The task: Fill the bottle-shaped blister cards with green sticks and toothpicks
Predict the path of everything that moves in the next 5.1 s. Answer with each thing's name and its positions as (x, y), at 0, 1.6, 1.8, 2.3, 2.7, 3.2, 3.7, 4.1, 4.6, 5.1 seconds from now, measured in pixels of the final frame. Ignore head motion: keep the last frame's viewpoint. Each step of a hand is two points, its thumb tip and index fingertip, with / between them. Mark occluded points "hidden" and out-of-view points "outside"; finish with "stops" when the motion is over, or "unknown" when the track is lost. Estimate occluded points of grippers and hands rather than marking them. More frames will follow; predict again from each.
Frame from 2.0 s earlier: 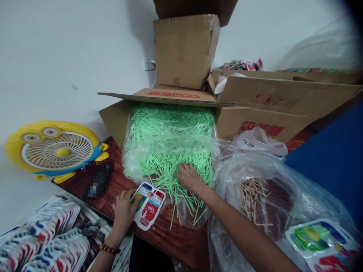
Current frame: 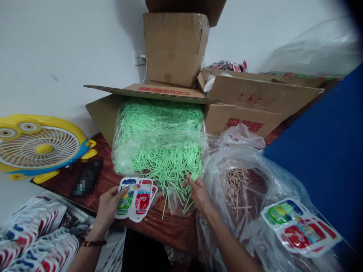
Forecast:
bottle-shaped blister card: (134, 199) (169, 226) (182, 233) (189, 236) (192, 229) (196, 221) (200, 211) stops
bunch of green sticks: (190, 181) (194, 188) (199, 188) (202, 197) (195, 200) (192, 200) (194, 198) (196, 199) (197, 204) (195, 204)
left hand: (131, 189)/(128, 189) (167, 206)/(164, 212) (176, 209)/(173, 217) (187, 209)/(186, 214) (189, 201)/(189, 204) (190, 196)/(192, 198) (197, 205)/(198, 199) (198, 207)/(199, 204) (202, 213)/(201, 206) (197, 211)/(197, 209)
right hand: (189, 179)/(185, 179) (194, 183)/(192, 183) (203, 182)/(200, 181) (201, 193)/(199, 193) (201, 199)/(195, 184) (206, 200)/(199, 192) (206, 198)/(202, 193) (208, 196)/(205, 195) (208, 194)/(208, 204) (207, 196)/(205, 201)

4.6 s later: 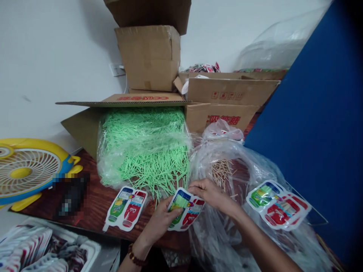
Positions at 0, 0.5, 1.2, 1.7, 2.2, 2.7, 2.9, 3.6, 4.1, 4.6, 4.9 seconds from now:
bottle-shaped blister card: (185, 209) (185, 210) (181, 216) (177, 211) (172, 212) (180, 216) (187, 224) (195, 248) (204, 238) (211, 231) (219, 245)
bunch of green sticks: (180, 202) (179, 202) (174, 203) (169, 202) (164, 204) (173, 206) (179, 209) (187, 232) (193, 220) (199, 217) (205, 227)
left hand: (184, 209)/(186, 203) (181, 208)/(183, 206) (177, 208)/(177, 209) (172, 206)/(173, 206) (167, 210)/(169, 206) (172, 206)/(178, 207) (177, 209)/(183, 211) (183, 225)/(188, 234) (196, 231)/(197, 225) (205, 228)/(204, 221) (211, 237)/(212, 229)
right hand: (190, 190)/(191, 199) (189, 192)/(188, 197) (185, 191)/(183, 195) (181, 190)/(181, 194) (177, 176)/(176, 175) (181, 192)/(177, 195) (182, 200)/(177, 198) (195, 224)/(197, 229) (201, 212)/(202, 218) (204, 209)/(202, 213) (207, 216)/(206, 224)

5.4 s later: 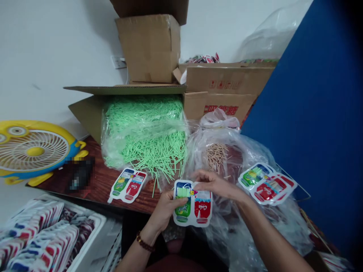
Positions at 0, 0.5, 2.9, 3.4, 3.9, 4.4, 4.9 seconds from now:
bottle-shaped blister card: (193, 203) (191, 205) hidden hidden (189, 209) (183, 201) (189, 205)
right hand: (194, 189)/(191, 184) (196, 193)/(198, 195) unknown

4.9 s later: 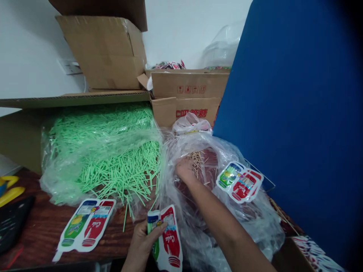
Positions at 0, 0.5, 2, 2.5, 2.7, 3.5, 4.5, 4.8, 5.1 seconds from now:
bottle-shaped blister card: (164, 237) (161, 248) (164, 252) (166, 253) (166, 256) (166, 254) (165, 257) (169, 260) (177, 269)
bunch of toothpicks: hidden hidden (201, 186) (201, 194) (202, 195) (203, 188) (200, 225) (210, 204) (216, 206)
left hand: (168, 225)/(167, 231) (164, 230)/(165, 234) (167, 236)/(168, 239) (169, 237)/(170, 239) (169, 239)/(169, 241) (169, 238)/(169, 242) (168, 240)/(169, 244) (172, 241)/(173, 245) (179, 248)/(179, 256)
right hand: (180, 167)/(180, 163) (187, 167)/(187, 165) (200, 189)/(196, 190) (200, 198)/(196, 200) (201, 201)/(197, 201) (202, 189)/(201, 191) (206, 230)/(201, 234) (207, 206)/(204, 204) (210, 205)/(209, 203)

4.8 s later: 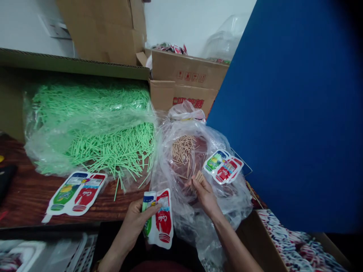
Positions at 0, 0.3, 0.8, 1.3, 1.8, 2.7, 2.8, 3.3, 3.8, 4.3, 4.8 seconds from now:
bottle-shaped blister card: (157, 218) (164, 224) (167, 233) (162, 218) (162, 209) (160, 197) (162, 195) (167, 186) (199, 171) (221, 169) (225, 169)
bunch of toothpicks: (196, 180) (201, 179) (181, 186) (175, 188) (167, 196) (167, 188) (170, 185) (182, 177) (218, 166) hidden hidden
left hand: (160, 204)/(161, 209) (167, 209)/(165, 215) (170, 215)/(170, 219) (165, 207)/(167, 202) (161, 199)/(162, 198) (160, 187)/(158, 186) (163, 187)/(161, 184) (173, 176)/(171, 174) (196, 171)/(194, 162) (150, 177)/(148, 170) (108, 191)/(107, 187)
right hand: (194, 180)/(191, 180) (197, 178)/(196, 177) (180, 183)/(178, 182) (172, 191)/(169, 184) (169, 197)/(161, 182) (165, 192)/(163, 183) (169, 189)/(167, 180) (184, 182)/(181, 178) (214, 167)/(213, 164) (221, 163)/(222, 159) (205, 165)/(201, 167)

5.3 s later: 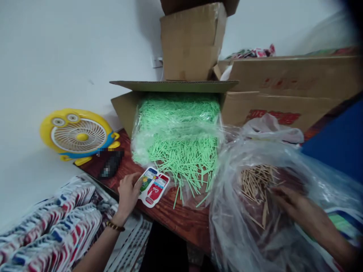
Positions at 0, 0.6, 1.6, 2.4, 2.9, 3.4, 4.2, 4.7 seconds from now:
bottle-shaped blister card: (153, 187) (147, 185) (143, 185) (147, 191) (160, 211) (169, 234) (181, 246) (186, 245)
bunch of green sticks: hidden hidden hidden (198, 173) (198, 179) (195, 181) (196, 190) (200, 197)
left hand: (143, 178)/(142, 176) (146, 173)/(142, 174) (137, 170)/(137, 173) (139, 188)/(138, 183) (154, 205)/(155, 195) (163, 215)/(164, 214) (178, 212)/(175, 224) (181, 211)/(179, 224)
right hand: (275, 196)/(273, 192) (193, 171)/(192, 171) (196, 168)/(195, 170) (194, 171)/(193, 174) (193, 180)/(192, 179) (194, 178)/(191, 182) (197, 185)/(197, 183) (202, 192)/(198, 191)

